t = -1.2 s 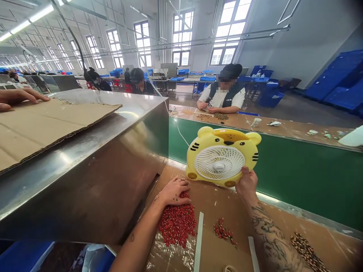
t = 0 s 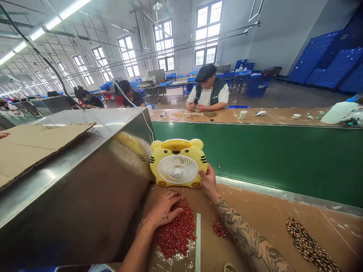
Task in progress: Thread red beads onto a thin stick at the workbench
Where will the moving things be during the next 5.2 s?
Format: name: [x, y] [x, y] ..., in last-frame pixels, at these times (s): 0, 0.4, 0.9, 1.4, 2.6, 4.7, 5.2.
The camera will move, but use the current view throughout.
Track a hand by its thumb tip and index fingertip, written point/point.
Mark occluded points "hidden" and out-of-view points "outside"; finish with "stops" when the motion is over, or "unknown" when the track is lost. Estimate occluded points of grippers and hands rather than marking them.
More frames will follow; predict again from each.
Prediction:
yellow tiger-face desk fan: [178, 164] [182, 167] [196, 173] [208, 176] stops
pile of dark brown and gold beads: [309, 246] [309, 246] [309, 246] [309, 246] [309, 246] [309, 246] [302, 242]
left hand: [183, 211]/[185, 199] [191, 221]/[192, 212] [174, 206]/[177, 202] [173, 207]/[172, 196] [170, 216]/[166, 200] [187, 243]/[184, 225] unknown
right hand: [199, 169]/[200, 166] [204, 170]/[204, 167] [217, 174]/[216, 172] [229, 179]/[227, 175] unknown

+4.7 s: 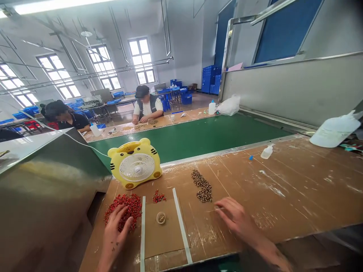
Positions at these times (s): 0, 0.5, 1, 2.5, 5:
right hand: [220, 212]/[216, 211] [196, 196]/[191, 185] [196, 196]/[197, 178] [202, 188]/[203, 178] unknown

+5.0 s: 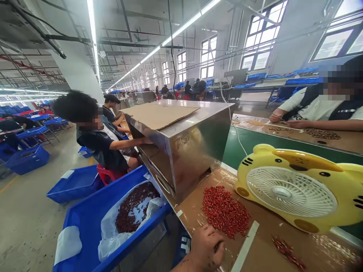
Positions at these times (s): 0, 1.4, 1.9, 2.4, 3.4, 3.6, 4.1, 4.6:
yellow tiger-face desk fan: [295, 189] [295, 189] [295, 189] [295, 189] [296, 189] [293, 185] [293, 179] [293, 179]

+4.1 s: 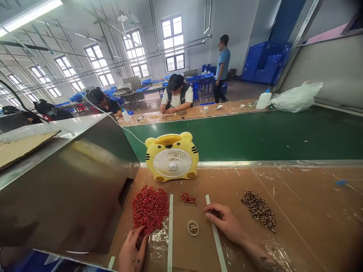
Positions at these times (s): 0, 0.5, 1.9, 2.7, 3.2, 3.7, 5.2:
thin wooden stick: [193, 227] [195, 227] [194, 225] [194, 223] [192, 206] [192, 207] [194, 224]
left hand: [145, 235]/[146, 228] [145, 233]/[144, 230] [185, 208]/[187, 208] [184, 207]/[184, 205] [186, 208]/[187, 206] [187, 209]/[187, 207] [187, 205]/[186, 208]
right hand: [205, 214]/[204, 214] [198, 228]/[199, 230] [195, 222]/[200, 231] [194, 219]/[197, 229] [198, 204]/[197, 206] [196, 203]/[196, 208] [245, 198]/[244, 203]

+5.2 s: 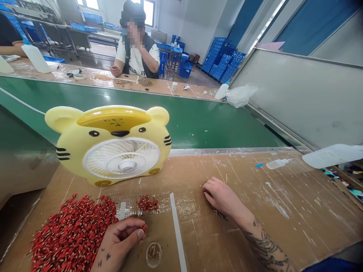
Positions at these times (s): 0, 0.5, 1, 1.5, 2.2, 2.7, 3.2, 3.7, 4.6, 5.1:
small red bead: [144, 227] [146, 229] [147, 230] [147, 229] [147, 230] [146, 209] hidden hidden hidden hidden
small dark brown and gold bead: hidden [169, 219] [150, 229] [148, 229] [149, 230] [147, 209] hidden hidden hidden hidden
left hand: [145, 228]/[143, 225] [146, 232]/[146, 228] [148, 233]/[148, 229] [147, 232]/[149, 230] [146, 232]/[149, 233] [142, 213]/[148, 210] [103, 241]/[107, 234] [110, 241]/[113, 245] [145, 237]/[147, 233] [145, 237]/[147, 231]
right hand: [208, 191]/[207, 197] [170, 217]/[170, 219] [154, 231]/[151, 237] [153, 229]/[147, 236] [148, 230]/[149, 235] [163, 211]/[160, 212] [158, 248]/[155, 246] [156, 253]/[154, 261] [158, 247]/[162, 254] [166, 243]/[169, 252]

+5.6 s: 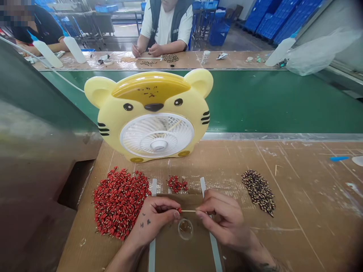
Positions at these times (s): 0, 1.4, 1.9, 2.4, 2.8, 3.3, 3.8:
thin wooden stick: [189, 211] [186, 226] stops
small red bead: [179, 211] [178, 207] [180, 207] [178, 202] [179, 203] [179, 203] [170, 189]
small dark brown and gold bead: hidden [242, 182] [229, 187] [182, 204] [181, 204] [180, 203] [171, 189]
left hand: [180, 214]/[181, 210] [179, 210]/[177, 206] [180, 209]/[179, 205] [177, 205]/[179, 203] [177, 206]/[180, 205] [178, 206]/[181, 205] [165, 194]/[169, 186]
right hand: [201, 211]/[200, 217] [248, 183]/[245, 189] [231, 187]/[228, 191] [186, 203]/[182, 208] [184, 204]/[181, 210] [180, 205]/[179, 208] [197, 193]/[195, 194]

